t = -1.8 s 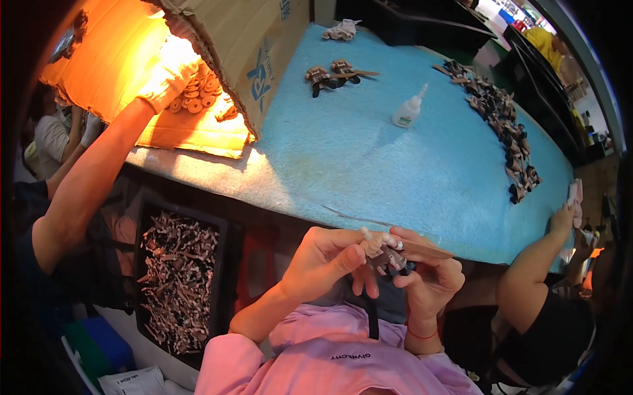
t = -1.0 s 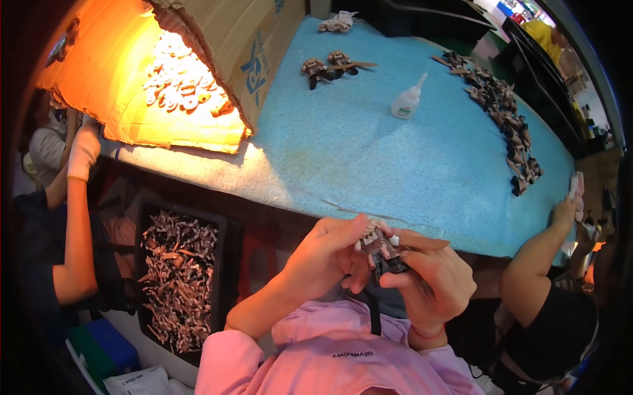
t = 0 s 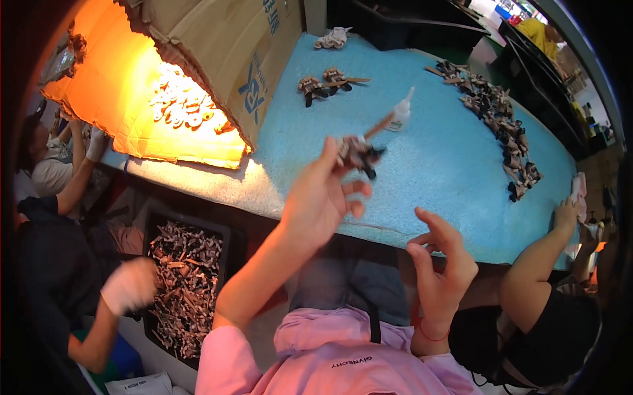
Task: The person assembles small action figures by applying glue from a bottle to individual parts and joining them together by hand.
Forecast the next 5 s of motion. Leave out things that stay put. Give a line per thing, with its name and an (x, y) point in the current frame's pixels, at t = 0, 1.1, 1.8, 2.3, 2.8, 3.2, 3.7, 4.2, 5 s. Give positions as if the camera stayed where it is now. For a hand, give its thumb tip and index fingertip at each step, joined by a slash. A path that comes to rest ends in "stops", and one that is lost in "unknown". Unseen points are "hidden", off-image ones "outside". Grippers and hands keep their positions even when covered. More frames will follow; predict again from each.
brown action figure with sword: (358, 154) (319, 87) stops
brown action figure with sword: hidden hidden (453, 162) (433, 197) (341, 219) (321, 234) (318, 241) (317, 250) (317, 249)
white glue bottle with long nozzle: (399, 117) (399, 117) (399, 117) (399, 117) (399, 117) (403, 123) (433, 273) (414, 313) (405, 316)
left hand: (324, 140)/(354, 143) (343, 228)/(356, 204) (363, 255)/(378, 239) (399, 241)/(396, 206) (338, 233)/(347, 206) (320, 249)/(328, 225) (323, 248)/(315, 223) (312, 251)/(307, 227) (315, 252)/(308, 228)
right hand: (407, 248)/(429, 217) (470, 110)/(468, 95) (461, 164)/(462, 142) (430, 212)/(442, 181) (436, 154)/(436, 136) (396, 130)/(403, 118) (419, 291)/(432, 261) (384, 324)/(417, 299) (376, 334)/(412, 298)

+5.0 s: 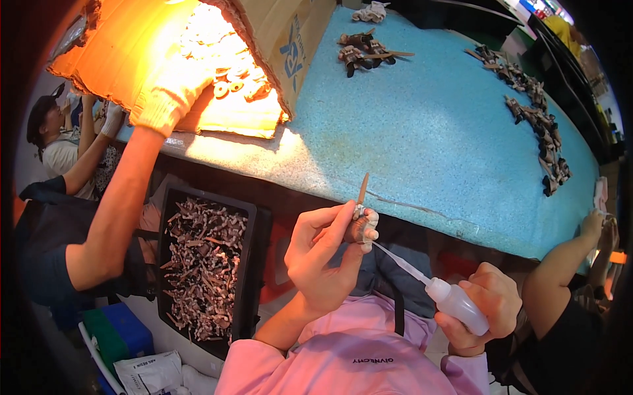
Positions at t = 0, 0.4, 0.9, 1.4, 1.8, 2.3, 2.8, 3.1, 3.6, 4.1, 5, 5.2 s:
white glue bottle with long nozzle: (458, 306) (455, 304) (455, 304) (453, 305) (453, 305) (460, 306) (458, 305) (455, 308) (463, 305) (458, 304) (450, 311) (446, 309)
right hand: (423, 326)/(463, 287) (422, 311)/(461, 286) (422, 313)/(459, 289) (420, 315)/(457, 290) (419, 314)/(456, 289) (421, 320)/(461, 291) (421, 333)/(462, 291) (420, 332)/(459, 293) (426, 316)/(468, 290) (425, 322)/(463, 286) (417, 324)/(455, 296) (414, 335)/(450, 293)

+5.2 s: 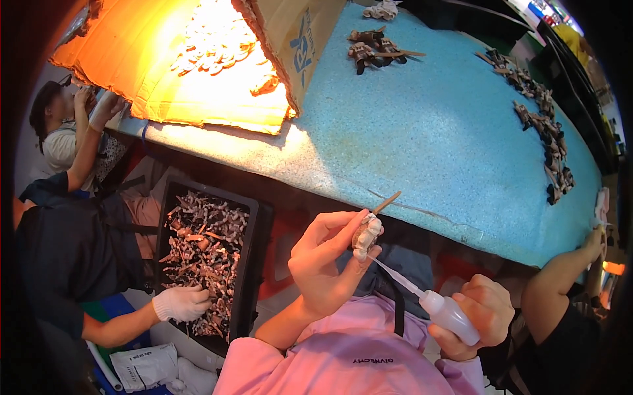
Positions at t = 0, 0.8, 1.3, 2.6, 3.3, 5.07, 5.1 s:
brown action figure with sword: (367, 236) (367, 237) (365, 238) (320, 253) (281, 267) (331, 250) (338, 250)
white glue bottle with long nozzle: (450, 317) (455, 312) (456, 305) (440, 95) hidden (435, 95) (435, 95)
left hand: (373, 248)/(366, 214) (375, 250)/(371, 216) (375, 252)/(370, 219) (329, 273)/(324, 232) (290, 283)/(283, 249) (340, 258)/(325, 225) (345, 256)/(332, 223)
right hand: (417, 341)/(455, 301) (421, 321)/(459, 297) (419, 316)/(458, 293) (439, 104)/(450, 74) (248, 68)/(249, 72) (385, 268)/(373, 251) (386, 272)/(375, 255)

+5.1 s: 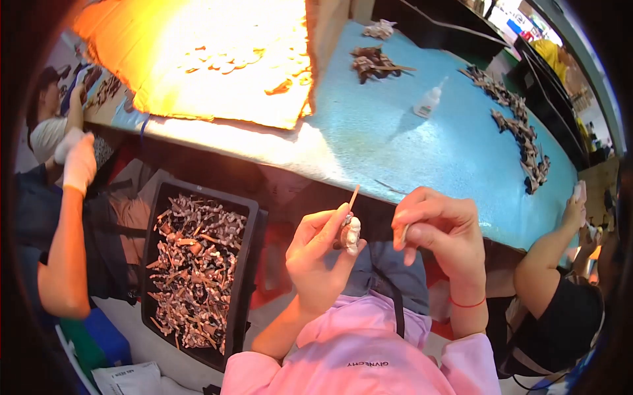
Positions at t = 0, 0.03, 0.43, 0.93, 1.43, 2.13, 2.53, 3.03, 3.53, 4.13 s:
brown action figure with sword: (349, 233) (355, 232) (398, 223) (410, 220) (410, 217) (412, 218) (416, 229) (423, 236) (420, 229) (412, 215)
small tan disc-shaped part: (405, 233) (406, 236) (423, 228) (423, 222) (420, 221) (420, 228) (423, 239) (428, 245) (425, 237) (400, 219)
left hand: (355, 243)/(346, 206) (359, 240)/(353, 204) (382, 229)/(400, 196) (387, 227)/(409, 193) (385, 228)/(411, 190) (403, 238)/(414, 189) (403, 249)/(420, 204) (407, 250)/(425, 206) (401, 251)/(427, 200) (407, 223)/(420, 201)
right hand: (408, 234)/(400, 217) (410, 239)/(401, 221) (429, 229)/(426, 206) (429, 218)/(430, 194) (426, 219)/(434, 193) (425, 229)/(436, 205) (428, 238)/(430, 208) (428, 244)/(429, 204) (428, 233)/(424, 190) (438, 235)/(447, 195)

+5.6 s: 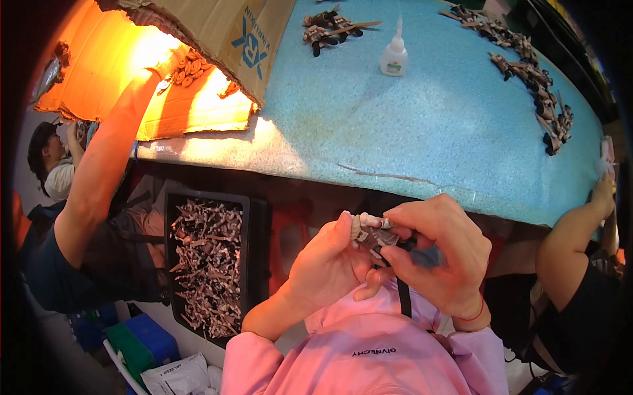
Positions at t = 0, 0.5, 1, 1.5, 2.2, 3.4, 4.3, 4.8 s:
brown action figure with sword: (377, 237) (391, 234) (389, 235) (386, 237) (390, 226) (377, 237) (376, 238) (383, 224)
small tan disc-shaped part: (356, 229) (369, 231) (364, 232) (363, 232) (368, 220) (377, 251) (378, 257) (391, 239)
left hand: (327, 209)/(387, 225) (374, 245)/(359, 211) (368, 243)/(359, 218) (368, 249)/(361, 223) (368, 234)/(367, 212) (391, 259)/(379, 212) (387, 263)/(375, 217) (387, 248)/(384, 206)
right hand: (388, 252)/(398, 218) (395, 244)/(415, 217) (392, 249)/(411, 225) (388, 250)/(404, 230) (392, 239)/(410, 228) (394, 255)/(423, 159) (383, 258)/(392, 188) (394, 240)/(406, 171)

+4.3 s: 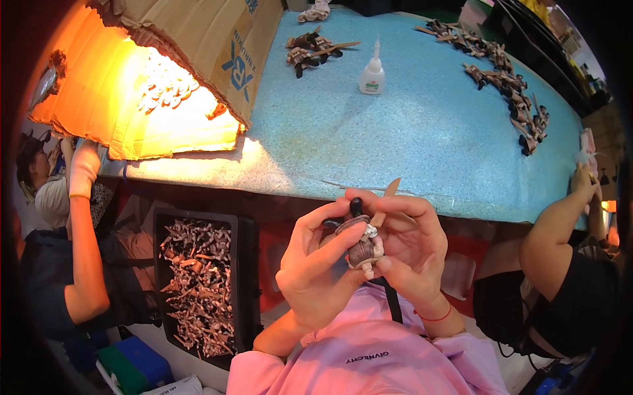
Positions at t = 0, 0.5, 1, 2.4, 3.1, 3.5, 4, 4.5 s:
brown action figure with sword: (364, 246) (369, 233) (371, 235) (377, 234) (374, 239) (371, 249) (367, 257) (383, 250)
small tan disc-shaped part: (367, 264) (377, 246) (376, 249) (382, 247) (358, 255) (358, 258) (358, 264) (367, 250)
left hand: (375, 269)/(362, 226) (374, 255)/(369, 216) (373, 253)/(371, 217) (372, 253)/(377, 211) (348, 264)/(378, 216) (354, 272)/(391, 224) (354, 276)/(387, 244) (358, 260)/(388, 240)
right hand: (371, 263)/(375, 199) (381, 247)/(388, 183) (389, 242)/(397, 177) (389, 245)/(408, 181) (381, 270)/(418, 201) (367, 256)/(405, 217) (367, 260)/(392, 234) (374, 265)/(400, 228)

